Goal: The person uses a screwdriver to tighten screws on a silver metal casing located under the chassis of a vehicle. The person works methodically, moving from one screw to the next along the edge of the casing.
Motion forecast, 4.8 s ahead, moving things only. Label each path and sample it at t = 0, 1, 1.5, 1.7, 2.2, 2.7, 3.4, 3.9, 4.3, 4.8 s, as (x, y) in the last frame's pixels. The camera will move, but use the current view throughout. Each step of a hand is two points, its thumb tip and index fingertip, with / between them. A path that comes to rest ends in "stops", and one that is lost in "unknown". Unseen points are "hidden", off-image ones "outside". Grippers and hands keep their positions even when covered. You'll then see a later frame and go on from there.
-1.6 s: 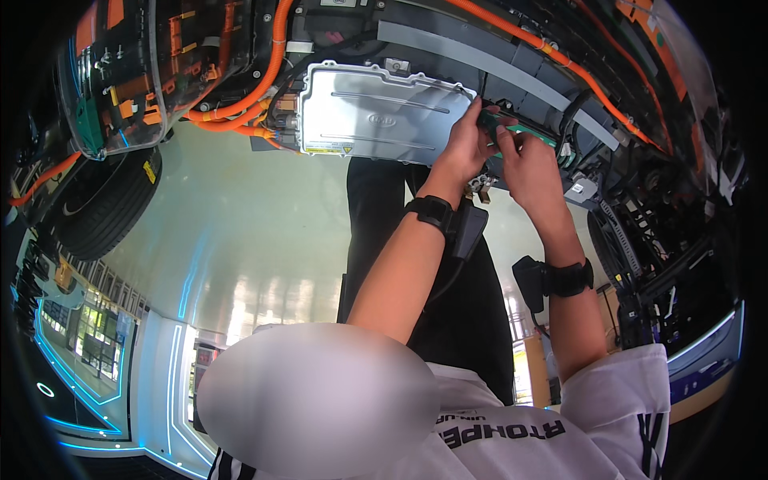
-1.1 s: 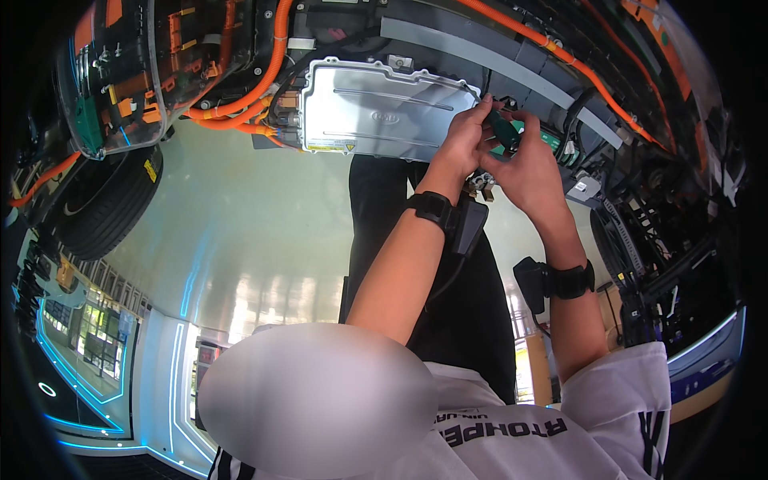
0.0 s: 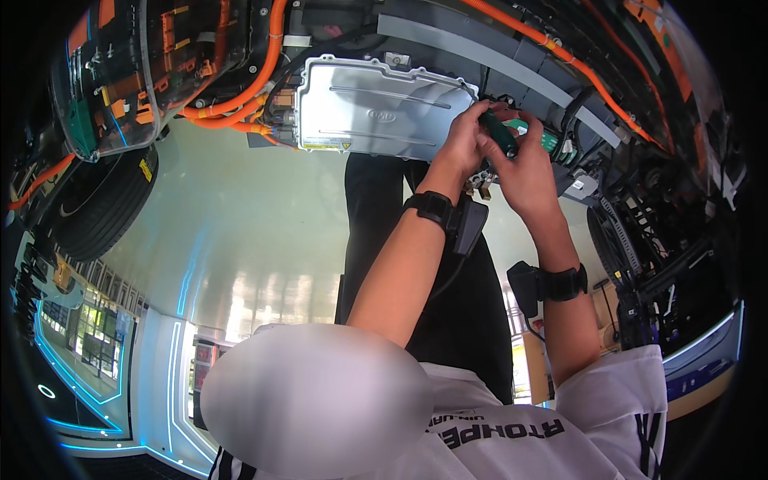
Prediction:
green-handled screwdriver: (493, 126) (485, 120) (497, 129) (490, 124) (487, 120) (489, 127) (500, 116) (501, 108) (488, 102) (488, 102)
left hand: (481, 93)/(505, 108) (476, 100)/(503, 109) (477, 100)/(497, 109) (474, 97)/(497, 105) (473, 100)/(497, 104) (473, 99)/(493, 108) (491, 93)/(488, 112) (377, 64)/(380, 69) (115, 88)/(100, 99) (111, 85)/(109, 94)
right hand: (495, 132)/(522, 120) (490, 140)/(501, 143) (494, 144)/(513, 140) (490, 146)/(507, 142) (492, 144)/(504, 142) (492, 139)/(510, 128) (498, 126)/(516, 130) (500, 119)/(509, 125) (499, 112)/(501, 105) (494, 113)/(497, 108)

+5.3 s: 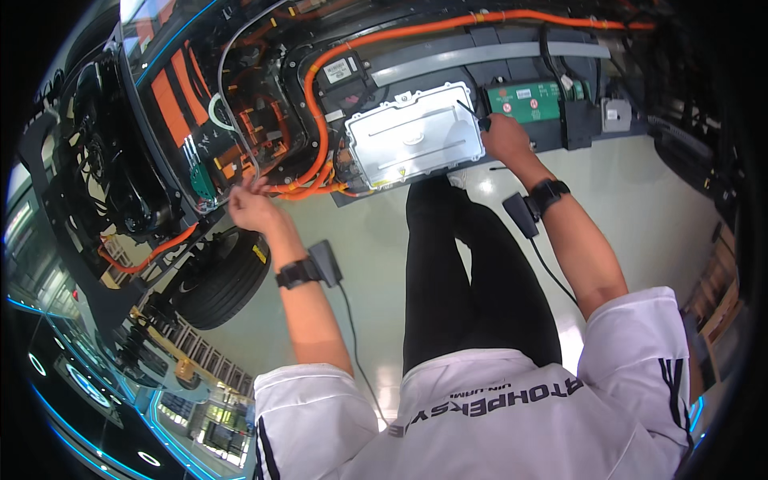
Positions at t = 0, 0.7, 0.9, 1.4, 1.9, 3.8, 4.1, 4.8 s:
green-handled screwdriver: (481, 121) (472, 275) (451, 274) (369, 271) (383, 252) (380, 207) (383, 213) (361, 234)
small silver screw: (286, 187) (415, 234) (398, 236) (335, 233) (360, 212) hidden hidden (333, 214)
left hand: (237, 187)/(242, 180) (413, 235)/(423, 231) (395, 238)/(403, 236) (330, 232)/(337, 230) (356, 211)/(365, 210) (367, 182)/(375, 184) (365, 184)/(370, 189) (329, 207)/(334, 209)
right hand: (491, 134)/(491, 126) (476, 288)/(475, 268) (457, 287)/(455, 268) (368, 283)/(375, 269) (382, 261)/(389, 250) (380, 213)/(387, 210) (384, 221)/(389, 212) (365, 245)/(367, 235)

